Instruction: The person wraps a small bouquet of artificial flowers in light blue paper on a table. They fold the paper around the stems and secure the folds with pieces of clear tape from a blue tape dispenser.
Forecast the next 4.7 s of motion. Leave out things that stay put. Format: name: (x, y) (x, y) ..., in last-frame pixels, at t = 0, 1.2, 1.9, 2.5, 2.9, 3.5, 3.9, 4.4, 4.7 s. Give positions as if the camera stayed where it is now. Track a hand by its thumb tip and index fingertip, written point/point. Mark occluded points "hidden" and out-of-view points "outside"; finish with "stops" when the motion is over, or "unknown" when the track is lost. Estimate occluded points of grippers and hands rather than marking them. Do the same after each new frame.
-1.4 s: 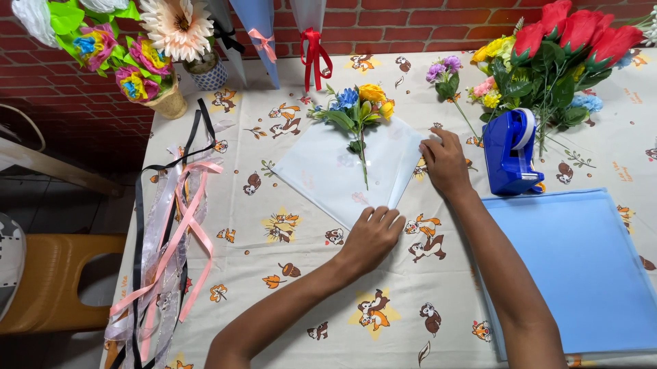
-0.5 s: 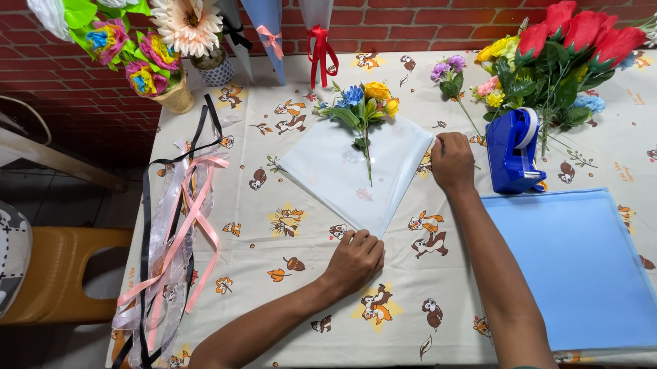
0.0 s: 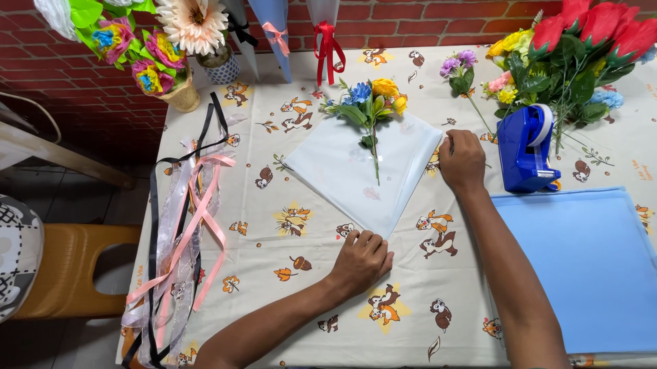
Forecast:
left hand: (393, 254)/(384, 247) (294, 163)/(281, 161) (288, 149)/(295, 147) (294, 158)/(295, 146) (299, 148)/(296, 146) stops
right hand: (449, 137)/(450, 136) (378, 242)/(380, 230) (374, 237)/(377, 233) (374, 239)/(377, 235) (374, 242)/(378, 230) (376, 241)/(379, 236) (375, 241)/(376, 239) (379, 238)/(380, 238) (379, 236)/(381, 237)

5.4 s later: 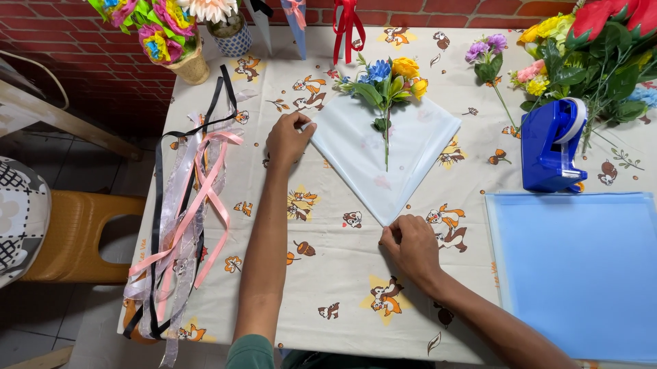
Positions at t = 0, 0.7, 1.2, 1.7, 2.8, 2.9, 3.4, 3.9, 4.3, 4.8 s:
left hand: (312, 128)/(309, 125) (319, 127)/(310, 124) (324, 123)/(309, 124) (325, 123)/(316, 128) (333, 141)/(327, 132) (335, 140)/(332, 134) (344, 159)/(330, 137) (342, 157)/(334, 141) stops
right hand: (388, 227)/(391, 234) (388, 228)/(392, 234) (388, 227)/(393, 235) (387, 228)/(392, 236) (387, 226)/(393, 236) (388, 227)/(393, 236) (386, 226)/(393, 235) (385, 228)/(394, 236) (387, 229)/(397, 225) (386, 230)/(378, 220)

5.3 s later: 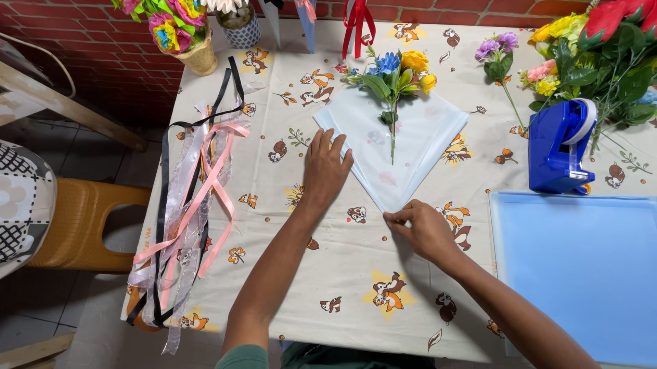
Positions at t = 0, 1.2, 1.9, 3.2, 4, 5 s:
left hand: (348, 149)/(344, 138) (348, 150)/(342, 135) (375, 190)/(376, 177) (369, 186)/(367, 178) (367, 170)/(362, 155) (371, 162)/(338, 117)
right hand: (392, 226)/(388, 220) (388, 219)/(379, 207) (389, 219)/(377, 199) (389, 220)/(380, 203) (391, 221)/(370, 191) (393, 220)/(368, 183)

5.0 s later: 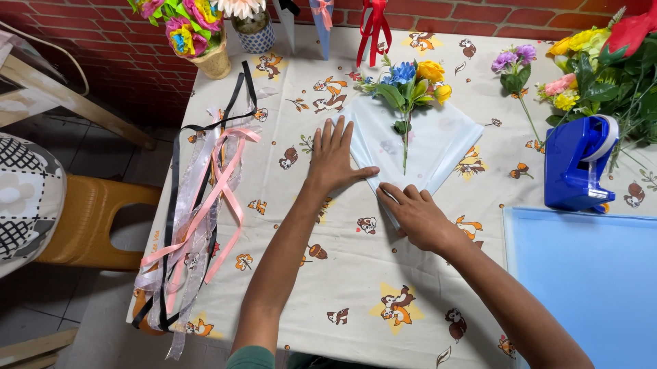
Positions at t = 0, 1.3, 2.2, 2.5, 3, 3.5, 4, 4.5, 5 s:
left hand: (383, 173)/(351, 126) (359, 153)/(354, 131) (353, 155)/(345, 126) (352, 156)/(343, 126) (360, 156)/(345, 126) (366, 161)/(358, 150) (371, 194)/(366, 191) (381, 222)/(374, 207) (379, 225)/(369, 192)
right hand: (404, 233)/(379, 194) (384, 232)/(367, 189) stops

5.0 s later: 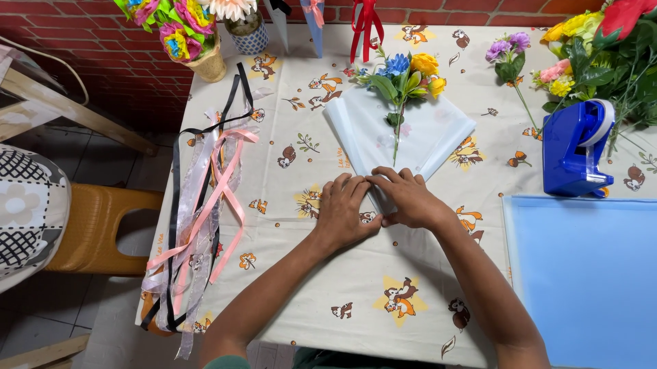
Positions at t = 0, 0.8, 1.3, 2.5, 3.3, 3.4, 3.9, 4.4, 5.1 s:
left hand: (380, 219)/(369, 187) (380, 218)/(364, 180) (380, 220)/(365, 180) (383, 220)/(364, 176) (382, 214)/(362, 175) (382, 215)/(360, 174) (384, 216)/(359, 166) (385, 218)/(357, 166) (385, 221)/(361, 171)
right hand: (384, 225)/(368, 181) (386, 226)/(370, 174) (387, 224)/(370, 179) (392, 232)/(387, 227) stops

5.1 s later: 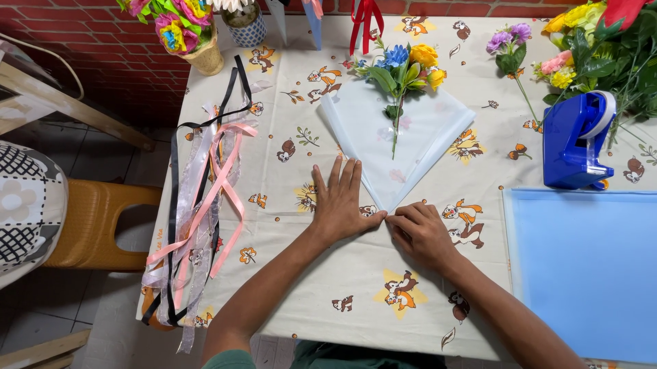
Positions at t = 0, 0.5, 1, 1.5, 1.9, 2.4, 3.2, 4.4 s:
piece of clear tape: hidden hidden hidden hidden hidden (594, 173) (590, 189) (370, 185)
right hand: (392, 227)/(388, 220) (399, 220)/(395, 212) (495, 176)/(486, 174) (595, 157)/(588, 161) (591, 158)/(597, 162) (594, 176)/(588, 185) (591, 190)/(592, 191) (396, 206)/(377, 194)

